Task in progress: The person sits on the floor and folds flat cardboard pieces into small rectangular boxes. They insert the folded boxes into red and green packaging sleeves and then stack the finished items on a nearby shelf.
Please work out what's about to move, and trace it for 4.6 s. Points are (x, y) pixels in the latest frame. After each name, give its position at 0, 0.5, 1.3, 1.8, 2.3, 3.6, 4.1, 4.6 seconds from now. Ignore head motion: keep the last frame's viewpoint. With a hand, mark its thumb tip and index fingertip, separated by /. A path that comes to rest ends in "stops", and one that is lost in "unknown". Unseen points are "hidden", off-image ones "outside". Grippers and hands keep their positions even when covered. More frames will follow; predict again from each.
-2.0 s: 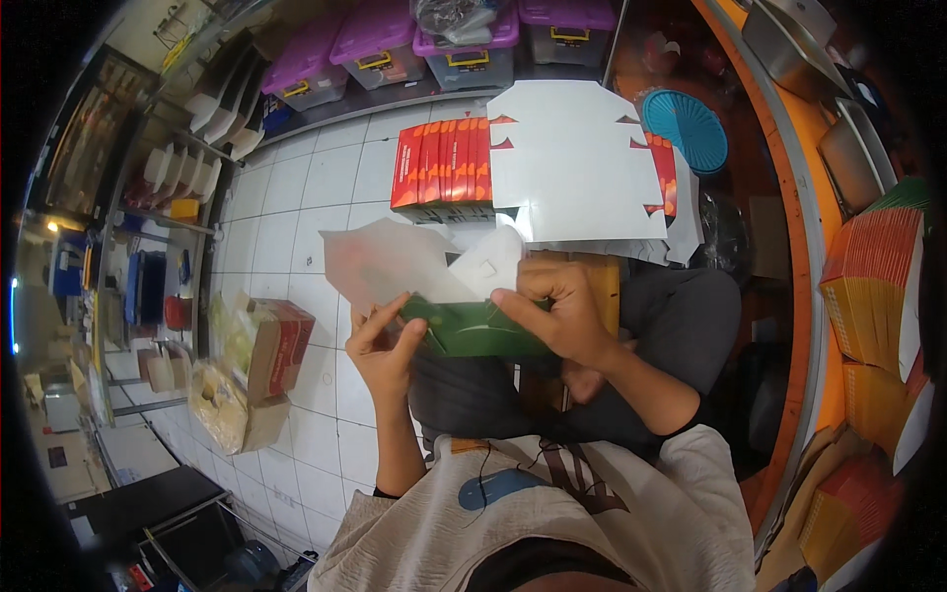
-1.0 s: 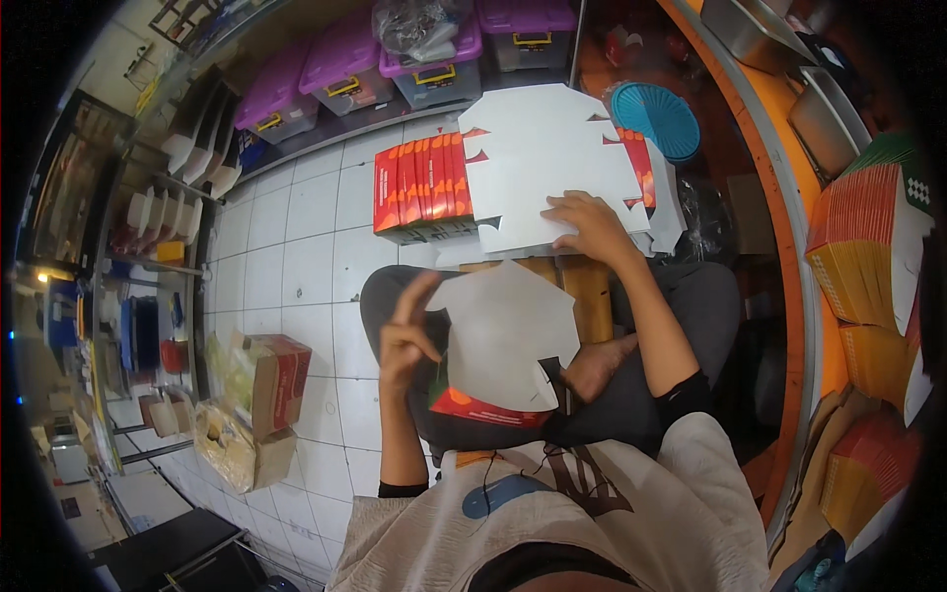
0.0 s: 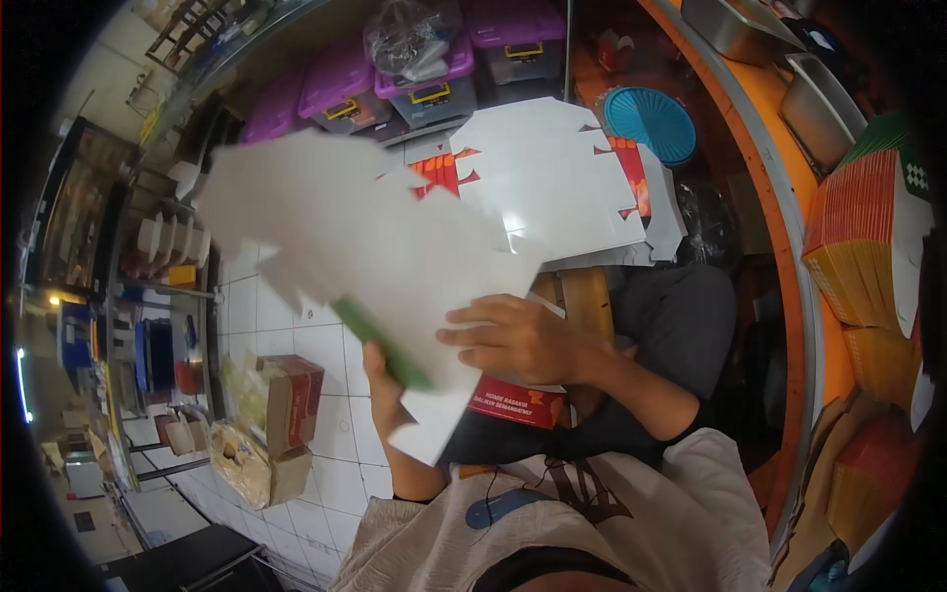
red and green cardboard box: (385, 266) (418, 226) (490, 207) (427, 257) (461, 249) (463, 225) (476, 217) (501, 243)
left hand: (390, 315)/(408, 306) (410, 328)/(422, 331) (437, 254)/(397, 221) (388, 226)/(378, 209) (402, 217)/(421, 195) (471, 221)/(492, 198) (450, 232)/(488, 211) (413, 228)/(435, 235)
right hand: (485, 364)/(472, 357) (539, 242)/(541, 212) (522, 261)/(519, 243) (530, 302)/(513, 236) (540, 288)/(515, 251) (529, 284)/(519, 241) (509, 283)/(500, 238) (560, 298)/(556, 298)

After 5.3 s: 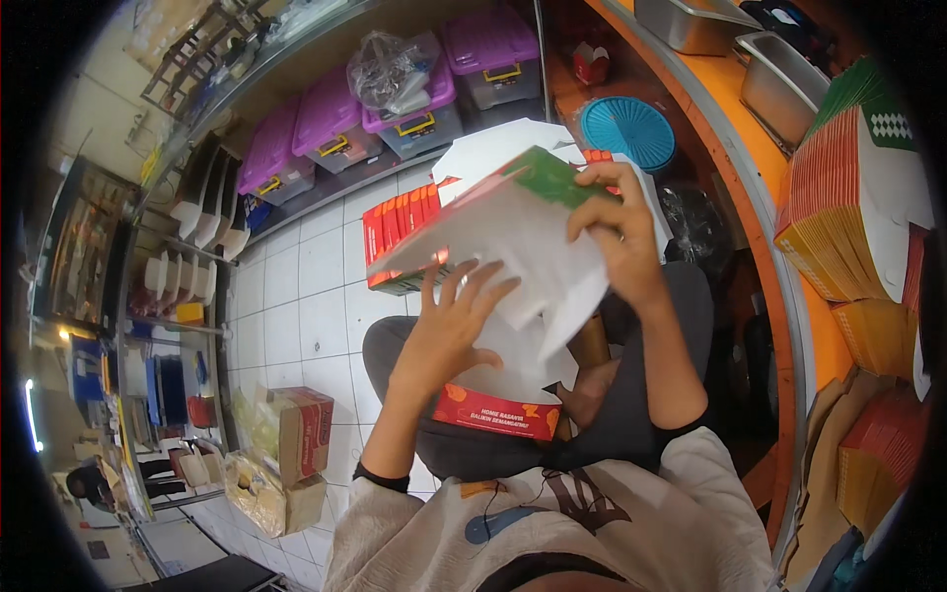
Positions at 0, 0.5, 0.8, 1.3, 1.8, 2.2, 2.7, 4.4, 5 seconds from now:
red and green cardboard box: (500, 392) (500, 392) (500, 392) (500, 392) (500, 392) (500, 392) (500, 392) (365, 347) (363, 365)
red and green cardboard box: (511, 244) (487, 285) (478, 286) (475, 296) (468, 301) (463, 287) (463, 265) (450, 328) (429, 325)
left hand: (492, 327)/(505, 290) (487, 319)/(481, 312) (472, 312)/(477, 305) (475, 309)/(477, 271) (467, 312)/(469, 275) (385, 327)/(346, 310) (442, 321)/(415, 299) (357, 332)/(317, 321) (362, 365)/(384, 352)
right hand: (580, 235)/(568, 235) (510, 282)/(517, 238) (517, 275)/(532, 255) (508, 294)/(527, 277) (497, 306)/(510, 288) (515, 261)/(549, 280) (505, 318)/(545, 339) (494, 387)/(491, 363) (462, 390)/(466, 376)

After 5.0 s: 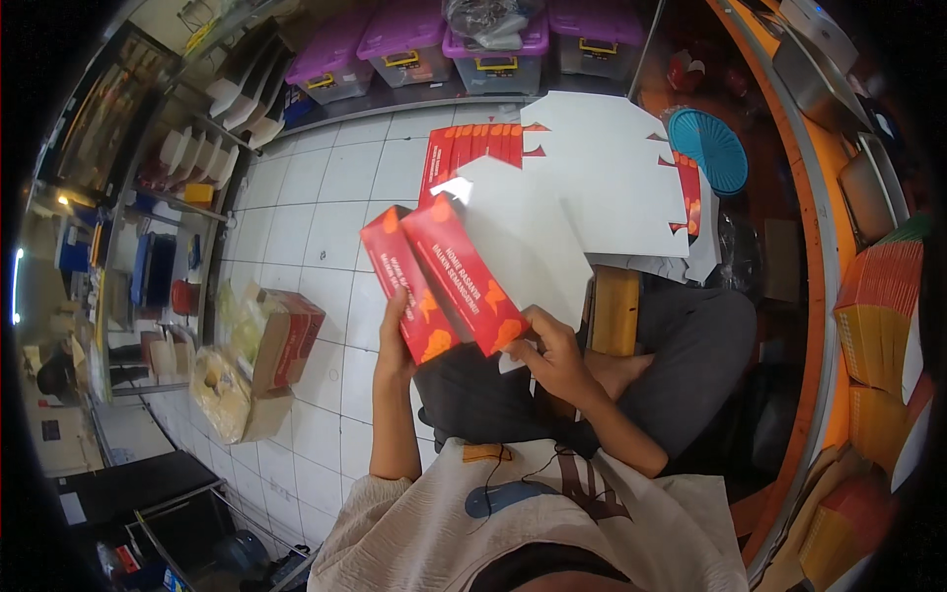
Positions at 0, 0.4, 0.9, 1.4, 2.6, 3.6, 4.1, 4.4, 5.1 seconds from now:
red and green cardboard box: (407, 289) (430, 292) (427, 283) (439, 278) (468, 273) (545, 369) (561, 338) stops
red and green cardboard box: (488, 266) (498, 264) (502, 255) (507, 255) (522, 243) (576, 353) (579, 336) stops
flat white cardboard box blank: (604, 173) (604, 173) (604, 173) (604, 173) (604, 173) (606, 175) (602, 176) (607, 173) (652, 75)
left hand: (398, 288)/(420, 280) (433, 295)/(442, 286) (422, 284)/(451, 275) (420, 280)/(447, 271) (463, 277)/(479, 268) (515, 364)/(521, 307) (525, 246)/(515, 216) (543, 215)/(516, 192) (532, 183)/(500, 142)
right hand: (504, 345)/(509, 331) (503, 324)/(512, 312) (518, 333)/(508, 313) (550, 310)/(543, 306) (534, 299)/(547, 289) (657, 209)/(668, 205) (653, 212)/(692, 206) (671, 192)/(685, 179) (689, 215)/(702, 181)

